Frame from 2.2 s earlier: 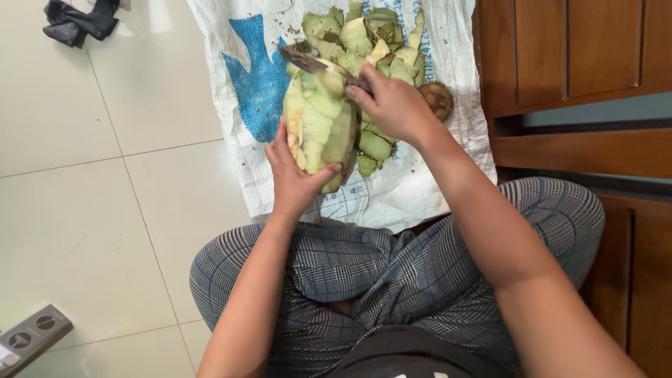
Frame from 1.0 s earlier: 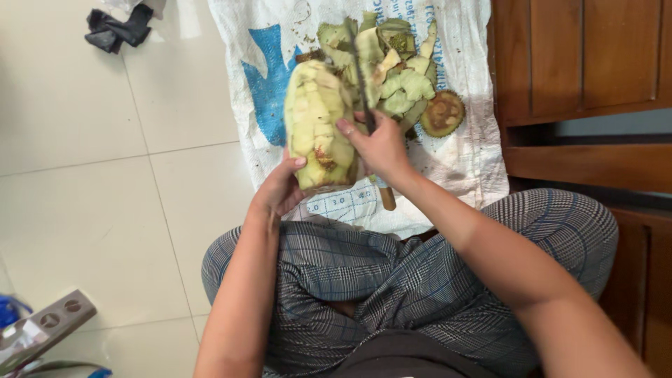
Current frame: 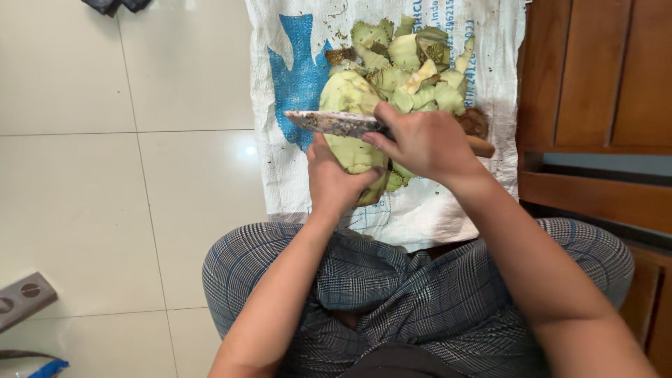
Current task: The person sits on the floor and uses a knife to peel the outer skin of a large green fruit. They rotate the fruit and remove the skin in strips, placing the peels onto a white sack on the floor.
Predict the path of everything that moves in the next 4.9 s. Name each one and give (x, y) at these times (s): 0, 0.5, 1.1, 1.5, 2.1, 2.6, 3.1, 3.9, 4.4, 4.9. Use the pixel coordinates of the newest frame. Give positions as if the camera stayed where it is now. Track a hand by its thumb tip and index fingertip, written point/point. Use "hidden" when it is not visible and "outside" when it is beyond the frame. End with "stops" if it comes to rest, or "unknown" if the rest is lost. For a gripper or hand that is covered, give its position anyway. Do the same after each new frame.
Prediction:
knife with wooden handle: (378, 128) (391, 136) (379, 131) (378, 120) (406, 115) (433, 122) (383, 122) (385, 143) (364, 163) (371, 158)
left hand: (378, 173)/(328, 132) (379, 174)/(314, 114) (378, 174)/(332, 130) (379, 176)/(322, 117) (374, 179)/(319, 114) (368, 181)/(315, 115) (336, 181)/(325, 113) (358, 188)/(303, 124) (369, 184)/(326, 130) (368, 185)/(324, 129)
right hand: (367, 139)/(384, 118) (380, 151)/(403, 131) (365, 139)/(388, 123) (363, 127)/(386, 115) (397, 124)/(419, 121) (437, 98)/(422, 124) (357, 132)/(382, 105) (376, 150)/(394, 140) (355, 174)/(375, 156) (362, 169)/(381, 152)

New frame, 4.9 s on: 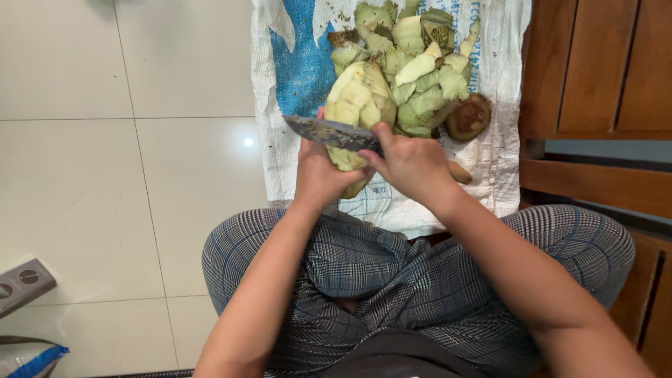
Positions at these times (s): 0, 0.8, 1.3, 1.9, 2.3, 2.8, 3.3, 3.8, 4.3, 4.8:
knife with wooden handle: (371, 143) (372, 119) (403, 95) (363, 152) (370, 154) (371, 141) (370, 124) (398, 120) (360, 157) (366, 149)
left hand: (369, 170)/(323, 113) (367, 173)/(318, 112) (366, 175)/(315, 107) (366, 176)/(312, 105) (366, 174)/(332, 115) (371, 171)/(330, 119) (368, 176)/(322, 110) (364, 176)/(313, 107) (351, 173)/(315, 104) (354, 174)/(324, 107)
right hand: (362, 154)/(381, 136) (366, 130)/(384, 109) (398, 101)/(414, 99) (356, 164)/(375, 141) (363, 167)/(380, 143) (365, 153)/(385, 133) (362, 133)/(384, 117) (406, 123)/(405, 132) (352, 171)/(373, 154) (359, 160)/(377, 146)

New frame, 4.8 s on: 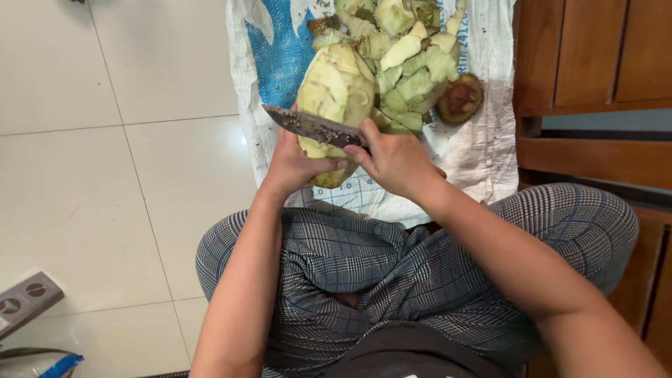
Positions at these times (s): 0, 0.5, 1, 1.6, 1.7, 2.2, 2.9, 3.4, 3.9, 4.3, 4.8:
knife with wooden handle: (354, 138) (367, 127) (369, 113) (358, 94) (378, 101) (387, 95) (360, 116) (371, 81) (393, 74) (406, 74) (401, 74)
left hand: (343, 164)/(308, 98) (340, 161)/(308, 98) (344, 162)/(306, 98) (344, 163)/(302, 96) (343, 163)/(302, 95) (336, 163)/(301, 95) (332, 160)/(305, 96) (333, 162)/(303, 98) (343, 165)/(302, 97) (350, 155)/(280, 88) (326, 133)/(283, 89)
right hand: (348, 149)/(364, 133) (360, 141)/(380, 123) (360, 126)/(380, 112) (352, 105)/(368, 78) (369, 108)/(388, 95) (392, 74)/(380, 99) (351, 126)/(370, 115) (378, 91)/(388, 95) (366, 86)/(402, 83) (389, 79)/(417, 70) (395, 90)/(395, 36)

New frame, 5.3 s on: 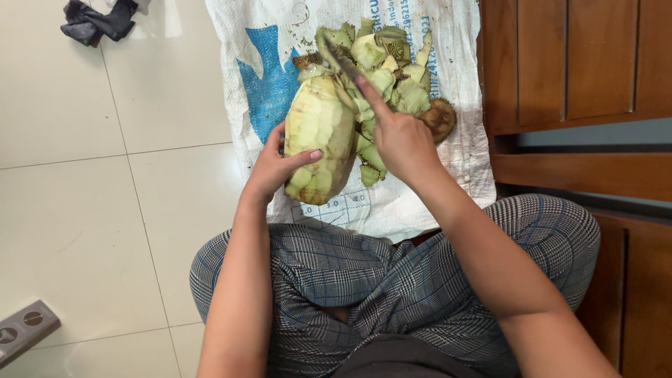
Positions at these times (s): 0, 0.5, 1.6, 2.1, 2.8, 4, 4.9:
large peeled green fruit: (320, 138) (323, 134) (304, 127) (317, 135) (320, 127) (317, 127) (309, 126)
knife with wooden handle: (366, 92) (365, 102) (376, 108) (379, 107) (341, 117) (362, 106) (344, 117)
left hand: (318, 155)/(293, 119) (339, 159)/(276, 113) (287, 147)/(281, 117) (304, 163)/(287, 117) (336, 153)/(281, 104) (330, 151)/(280, 104) (317, 146)/(276, 104)
right hand: (378, 123)/(365, 76) (374, 126)/(366, 91) (373, 118)/(377, 121) (369, 103)/(388, 98) (337, 127)/(351, 120) (366, 107)/(375, 114) (340, 123)/(351, 117)

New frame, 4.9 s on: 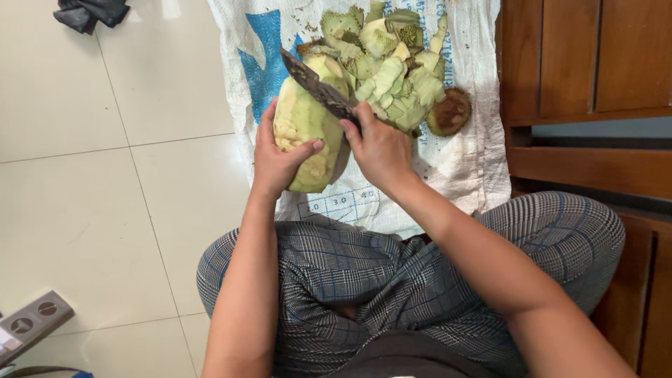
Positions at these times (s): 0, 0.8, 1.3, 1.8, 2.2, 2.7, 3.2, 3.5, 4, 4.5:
knife with wooden handle: (348, 114) (365, 102) (334, 150) (335, 139) (335, 136) (328, 123) (329, 106) (341, 97) (342, 141) (335, 132)
left hand: (320, 145)/(277, 100) (319, 151)/(277, 103) (322, 169)/(273, 101) (321, 169)/(275, 103) (323, 168)/(279, 104) (323, 169)/(281, 109) (324, 168)/(277, 103) (323, 169)/(275, 106) (320, 166)/(275, 105) (320, 165)/(284, 112)
right hand: (344, 121)/(355, 115) (366, 109)/(376, 109) (330, 163)/(340, 147) (333, 154)/(344, 138) (333, 148)/(344, 133) (323, 132)/(336, 119) (326, 120)/(340, 106) (340, 108)/(355, 103) (338, 149)/(348, 137) (332, 143)/(343, 125)

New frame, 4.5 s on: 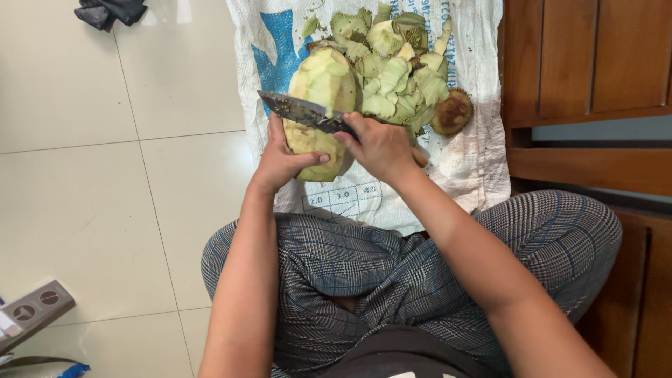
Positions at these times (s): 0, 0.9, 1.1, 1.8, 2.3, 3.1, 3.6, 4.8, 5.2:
large peeled green fruit: (320, 114) (321, 117) (319, 116) (320, 117) (316, 118) (319, 114) (328, 113) (330, 136) (336, 159)
knife with wooden handle: (341, 125) (356, 109) (343, 97) (345, 89) (338, 79) (389, 105) (377, 121) (403, 79) (427, 68)
left hand: (325, 158)/(292, 106) (325, 159)/(285, 99) (325, 159)/(285, 98) (326, 160)/(286, 100) (323, 158)/(284, 99) (324, 160)/(280, 96) (283, 127)/(285, 94) (282, 144)/(339, 116) (296, 156)/(341, 136)
right hand: (339, 136)/(349, 119) (349, 118)/(363, 105) (339, 103)/(354, 93) (341, 96)/(356, 91) (336, 85)/(347, 72) (397, 86)/(390, 102) (360, 126)/(371, 133) (370, 106)/(388, 62) (395, 83)/(397, 57)

